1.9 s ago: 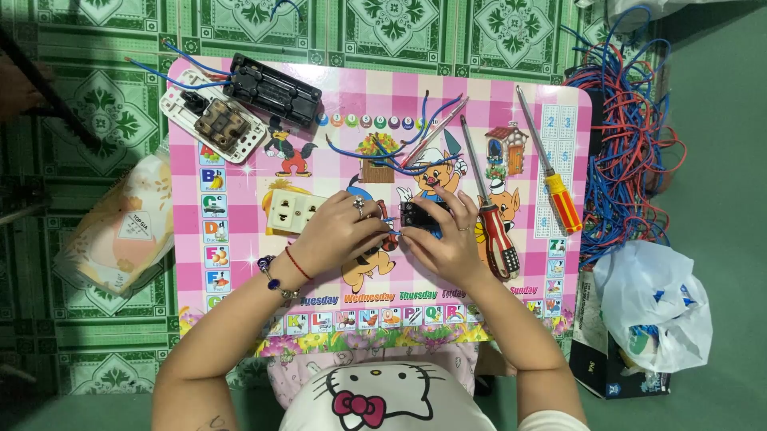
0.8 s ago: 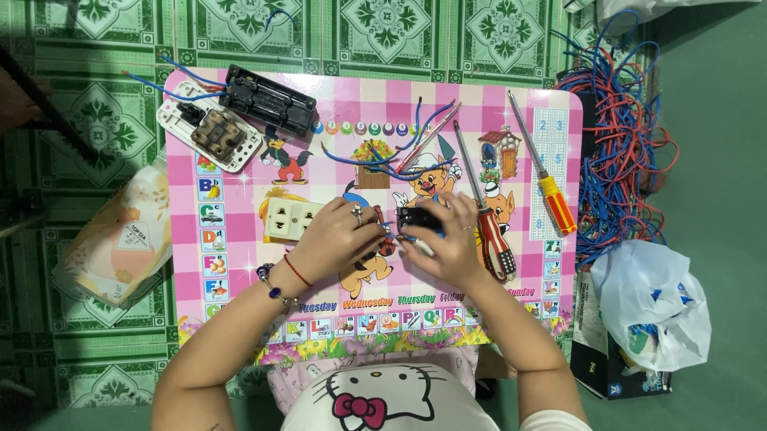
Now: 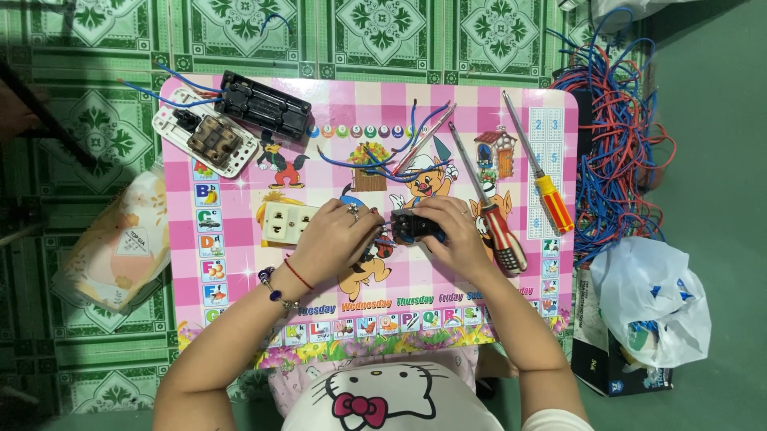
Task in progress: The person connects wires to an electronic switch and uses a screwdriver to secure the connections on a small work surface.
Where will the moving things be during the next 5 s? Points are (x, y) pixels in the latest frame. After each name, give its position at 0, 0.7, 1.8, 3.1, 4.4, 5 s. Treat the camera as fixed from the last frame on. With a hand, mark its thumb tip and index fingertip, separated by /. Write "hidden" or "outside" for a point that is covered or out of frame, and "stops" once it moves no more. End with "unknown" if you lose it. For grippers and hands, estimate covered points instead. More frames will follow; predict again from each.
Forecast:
left hand: (378, 225)/(378, 219) (379, 223)/(379, 217) (378, 227)/(379, 225) (382, 230)/(380, 229) (386, 244)/(374, 241) (378, 245)/(367, 240)

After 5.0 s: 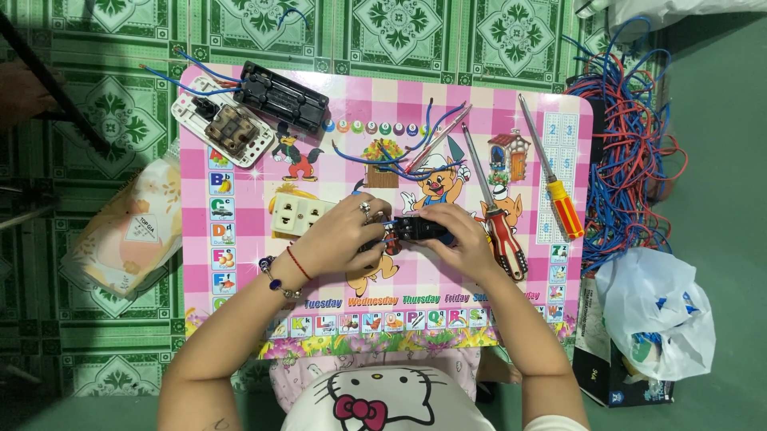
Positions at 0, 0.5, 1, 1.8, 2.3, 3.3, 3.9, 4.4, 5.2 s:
left hand: (385, 243)/(375, 237) (385, 240)/(375, 234) (386, 237)/(375, 231) (386, 242)/(382, 226) (380, 239)/(373, 219) (383, 228)/(379, 227) (378, 222)/(373, 221) (383, 225)/(379, 216) (388, 240)/(385, 227)

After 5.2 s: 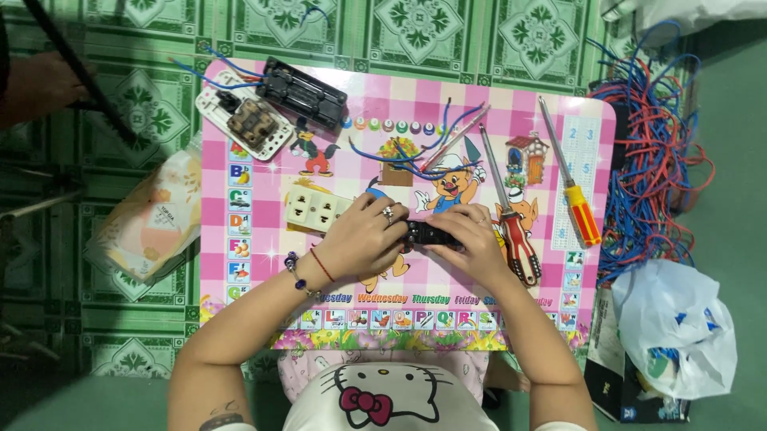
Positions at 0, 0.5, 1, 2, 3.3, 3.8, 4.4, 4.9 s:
screwdriver with stars-and-stripes handle: (509, 221) (509, 221) (509, 221) (526, 251) (516, 253) (500, 289) (485, 284) (486, 303)
left hand: (405, 241)/(403, 228) (414, 244)/(407, 217) (414, 243)/(409, 217) (415, 244)/(409, 219) (415, 241)/(417, 211) (399, 222)/(413, 211) (411, 240)/(420, 212) (406, 239)/(416, 207)
right hand: (425, 243)/(426, 220) (422, 244)/(424, 219) (504, 259)/(544, 228) (505, 257)/(578, 232) (497, 278)/(553, 262) (506, 289)/(529, 276) (507, 276)/(545, 277) (509, 291)/(536, 286)

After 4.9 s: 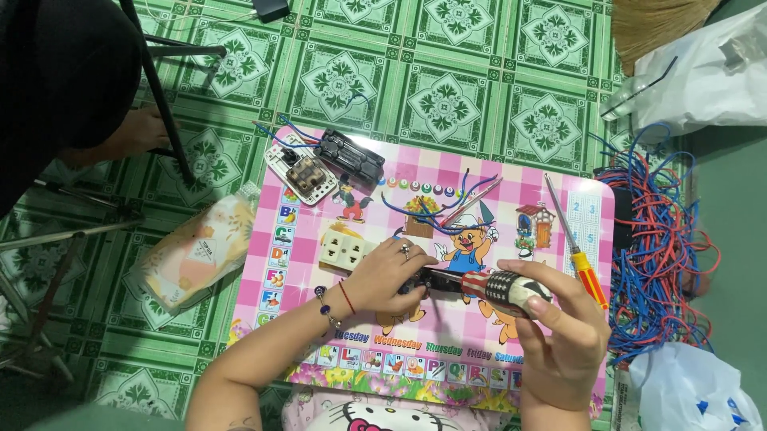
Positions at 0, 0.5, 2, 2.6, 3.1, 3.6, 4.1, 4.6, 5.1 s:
black electrical switch: (445, 281) (445, 282) (445, 281) (444, 281) (444, 280) (445, 282) (445, 284) (430, 297) (430, 297)
screwdriver with stars-and-stripes handle: (487, 285) (486, 290) (488, 297) (492, 292) (479, 310) (488, 298) (491, 293) (495, 294) (487, 292)
cream socket strip with wires: (350, 253) (351, 252) (349, 249) (349, 248) (350, 249) (349, 250) (350, 252) (338, 270) (338, 270)
left hand: (422, 290)/(433, 261) (415, 273)/(423, 264) (415, 271)/(424, 261) (414, 270)/(422, 261) (416, 271)/(421, 263) (415, 271)/(423, 263) (414, 273)/(423, 264) (136, 212)/(72, 165) (359, 233)/(351, 212)
right hand: (510, 314)/(531, 305) (508, 321)/(534, 315) (522, 338)/(540, 317) (514, 336)/(547, 307) (517, 359)/(521, 341) (497, 332)/(540, 310) (484, 313)/(547, 303) (490, 312)/(546, 298) (482, 307)/(509, 284)

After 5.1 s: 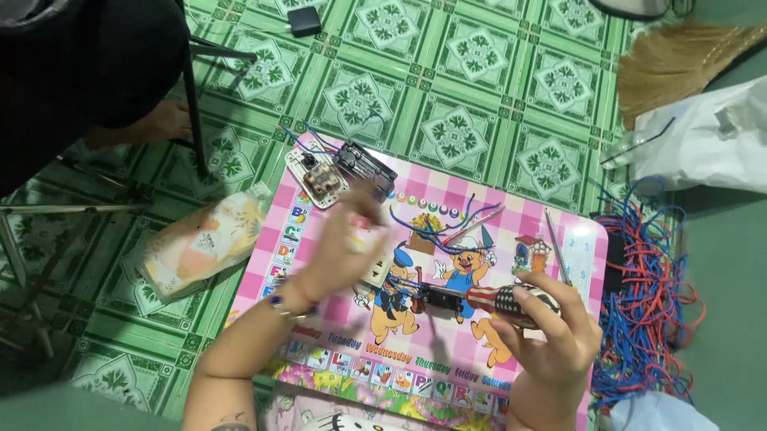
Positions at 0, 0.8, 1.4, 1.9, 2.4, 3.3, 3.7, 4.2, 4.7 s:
screwdriver with stars-and-stripes handle: (496, 299) (494, 293) (494, 296) (497, 298) (501, 297) (497, 283) (493, 284) (494, 290) (488, 297)
cream socket strip with wires: (369, 266) (357, 251) (356, 250) (360, 250) (360, 257) (362, 257) (362, 257) (365, 251) (365, 251)
left hand: (380, 233)/(376, 212) (427, 297)/(430, 274) (428, 297)/(428, 273) (417, 277)/(435, 248) (429, 304)/(433, 276) (431, 303)/(429, 279) (432, 302)/(430, 278) stops
right hand: (491, 313)/(519, 292) (501, 319)/(543, 294) (523, 328)/(546, 302) (522, 328)/(555, 315) (507, 331)/(559, 323) (479, 309)/(524, 295) (479, 312)/(518, 296) (486, 325)/(515, 299) (472, 331)/(504, 295)

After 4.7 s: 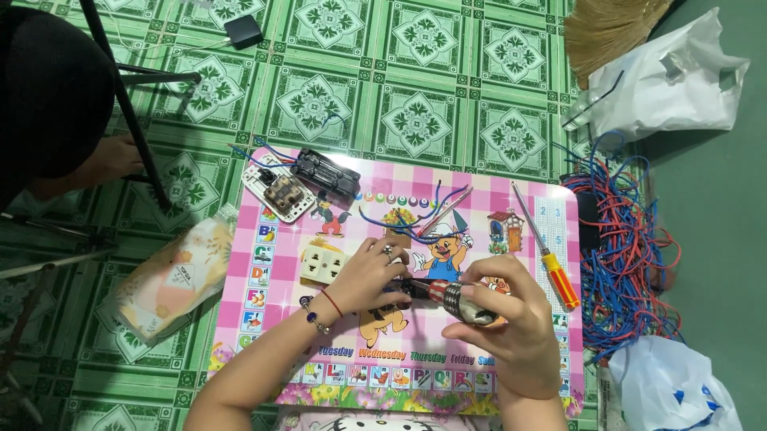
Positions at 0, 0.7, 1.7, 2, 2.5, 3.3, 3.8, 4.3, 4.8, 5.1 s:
screwdriver with stars-and-stripes handle: (449, 296) (454, 296) (461, 288) (459, 289) (458, 295) (458, 289) (450, 282) (469, 287) (463, 292) (456, 292)
right hand: (439, 333)/(464, 292) (480, 327)/(469, 292) (473, 313)/(500, 285) (490, 325)/(492, 290) (464, 330)/(489, 288) (455, 319)/(485, 286) (444, 307)/(469, 271) (469, 306)/(509, 277) (457, 306)/(497, 280) (449, 309)/(482, 280)

